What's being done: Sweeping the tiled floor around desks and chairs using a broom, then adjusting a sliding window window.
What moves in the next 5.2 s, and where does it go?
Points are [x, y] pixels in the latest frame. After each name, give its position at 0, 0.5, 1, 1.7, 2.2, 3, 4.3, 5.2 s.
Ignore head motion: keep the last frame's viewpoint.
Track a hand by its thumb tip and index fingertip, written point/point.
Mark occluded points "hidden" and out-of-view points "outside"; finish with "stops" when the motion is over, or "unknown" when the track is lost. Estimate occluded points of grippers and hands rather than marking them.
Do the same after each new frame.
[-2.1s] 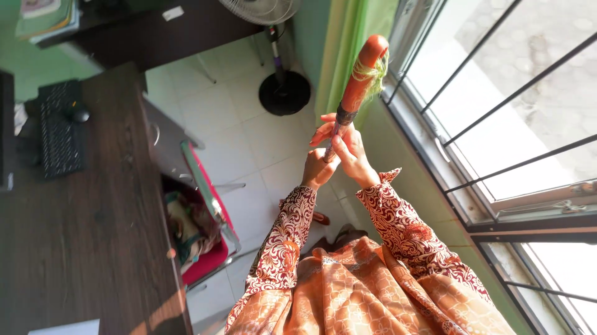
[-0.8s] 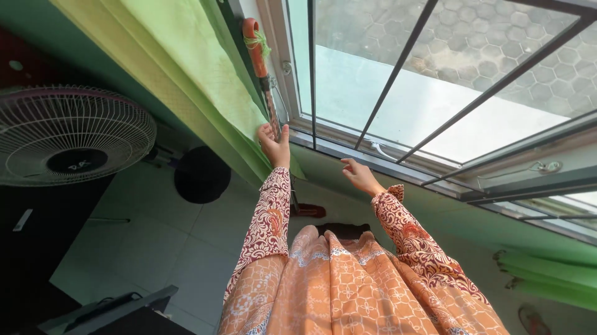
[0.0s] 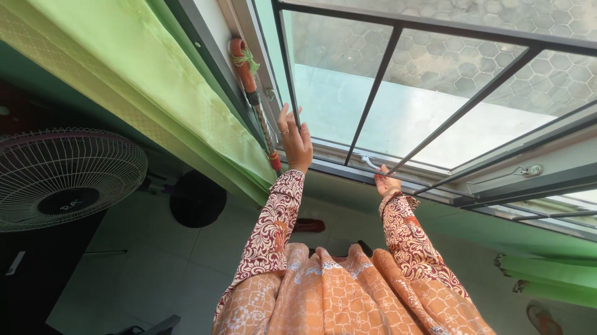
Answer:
hinged glass window pane: [420, 84] [415, 84] [412, 76] [421, 33] [418, 35] [428, 4] outside outside
metal window stay hook: [496, 177] [496, 177] [496, 177] [496, 177] [516, 164] [522, 83] [540, 88] [539, 91]
left hand: [305, 123]/[297, 108] [281, 100]/[290, 85] [268, 84]/[293, 78] [280, 58]/[300, 54] [293, 45]/[307, 42] [292, 29]/[304, 31] [310, 9]/[312, 12] [305, 9]/[314, 14]
right hand: [384, 163]/[385, 165] [382, 153]/[385, 156] [371, 151]/[377, 148] [422, 201]/[419, 199] [494, 164]/[495, 163] [526, 116]/[534, 79] [542, 102]/[556, 85] [535, 108]/[546, 91]

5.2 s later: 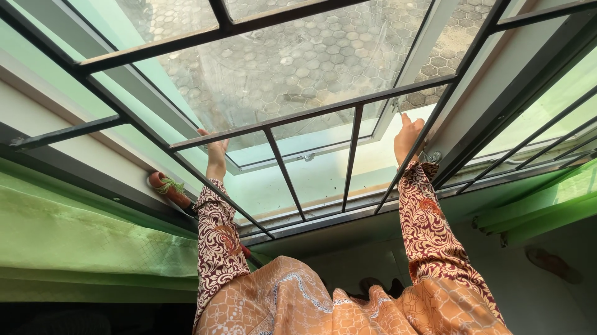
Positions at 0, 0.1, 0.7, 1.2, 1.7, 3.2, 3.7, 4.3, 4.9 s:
red broom with long handle: [191, 210] [191, 210] [191, 210] [191, 210] [193, 238] outside outside outside [313, 322]
hinged glass window pane: [285, 67] [285, 66] [297, 131] stops
metal window stay hook: [402, 114] [403, 113] [223, 221] stops
left hand: [197, 132]/[209, 128] [199, 133]/[208, 130] [186, 173]/[205, 154] [208, 209]/[180, 198] [226, 228]/[188, 228] outside [218, 328]/outside [226, 313]/[225, 323] [307, 268]/[312, 277]
right hand: [406, 127]/[406, 112] [407, 129]/[406, 113] [434, 119]/[418, 107] [334, 208]/[347, 191] [231, 234]/[212, 227] outside outside outside [320, 304]/[316, 287]

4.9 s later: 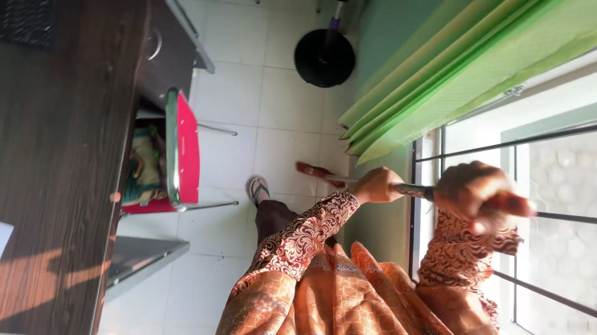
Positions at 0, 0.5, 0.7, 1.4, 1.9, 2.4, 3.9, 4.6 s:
red broom with long handle: [382, 186] [306, 155] [290, 160] [285, 263] [278, 268] [320, 291] outside outside
left hand: [404, 190]/[392, 192] [334, 150]/[323, 157] [316, 168]/[310, 161] [312, 228]/[300, 240] [302, 246]/[293, 250] [348, 256]/[336, 259] outside/[403, 330] outside
right hand: [474, 213]/[476, 210] [340, 194]/[344, 192] [321, 188]/[324, 191] outside/[395, 313] [323, 304]/[330, 318] outside outside outside

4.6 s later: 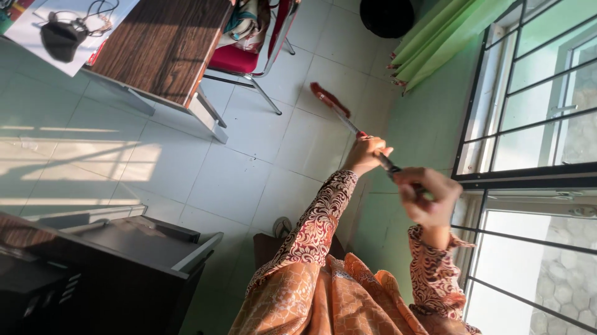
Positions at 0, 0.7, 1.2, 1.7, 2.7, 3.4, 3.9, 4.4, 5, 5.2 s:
red broom with long handle: [368, 145] [302, 153] [303, 171] [404, 132] outside outside outside outside [300, 31] outside
left hand: [392, 149]/[377, 154] [321, 137]/[314, 149] [329, 156]/[319, 169] [431, 138]/[413, 142] outside/[423, 2] outside outside outside [281, 42]/[278, 44] [273, 13]/[267, 11]
right hand: [408, 182]/[405, 179] [357, 172]/[353, 179] [359, 164]/[360, 173] [454, 175]/[456, 162] outside outside outside outside outside outside

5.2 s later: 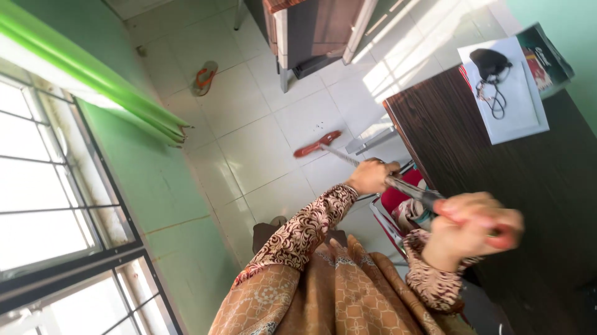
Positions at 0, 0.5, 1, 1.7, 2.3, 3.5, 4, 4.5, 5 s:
red broom with long handle: [382, 177] [312, 184] [340, 175] [296, 229] [258, 214] [295, 194] [356, 158] [330, 118] [268, 122]
left hand: [390, 179]/[395, 176] [326, 174]/[325, 162] [355, 163]/[353, 158] [309, 208]/[306, 205] [272, 201]/[269, 197] [303, 187]/[301, 183] [370, 156]/[369, 147] [353, 127]/[348, 126] [288, 127]/[285, 130]
right hand: [489, 214]/[486, 213] [438, 111]/[419, 125] [416, 152]/[424, 170] [364, 160]/[374, 171] [312, 254]/[318, 241] [347, 139]/[355, 151] [401, 176]/[418, 181] [412, 153]/[410, 152] [304, 108]/[317, 114]

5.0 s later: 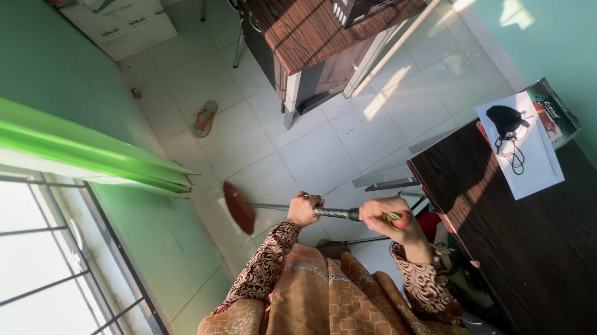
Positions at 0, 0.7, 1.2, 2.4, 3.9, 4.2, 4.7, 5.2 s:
red broom with long handle: [312, 210] [381, 133] [380, 86] [380, 54] [406, 97] [394, 76] [422, 63] [413, 86]
left hand: [322, 201]/[319, 203] [399, 142]/[394, 144] [389, 106]/[386, 108] [394, 80]/[385, 84] [420, 133]/[412, 130] [401, 111]/[395, 102] [423, 111]/[423, 107] [415, 124]/[413, 121]
right hand: [369, 221]/[382, 226] [472, 173]/[468, 174] [426, 70]/[425, 82] [442, 32]/[446, 36] [538, 101]/[510, 103] [412, 84]/[416, 86] [534, 20]/[519, 22] [481, 48]/[485, 52]

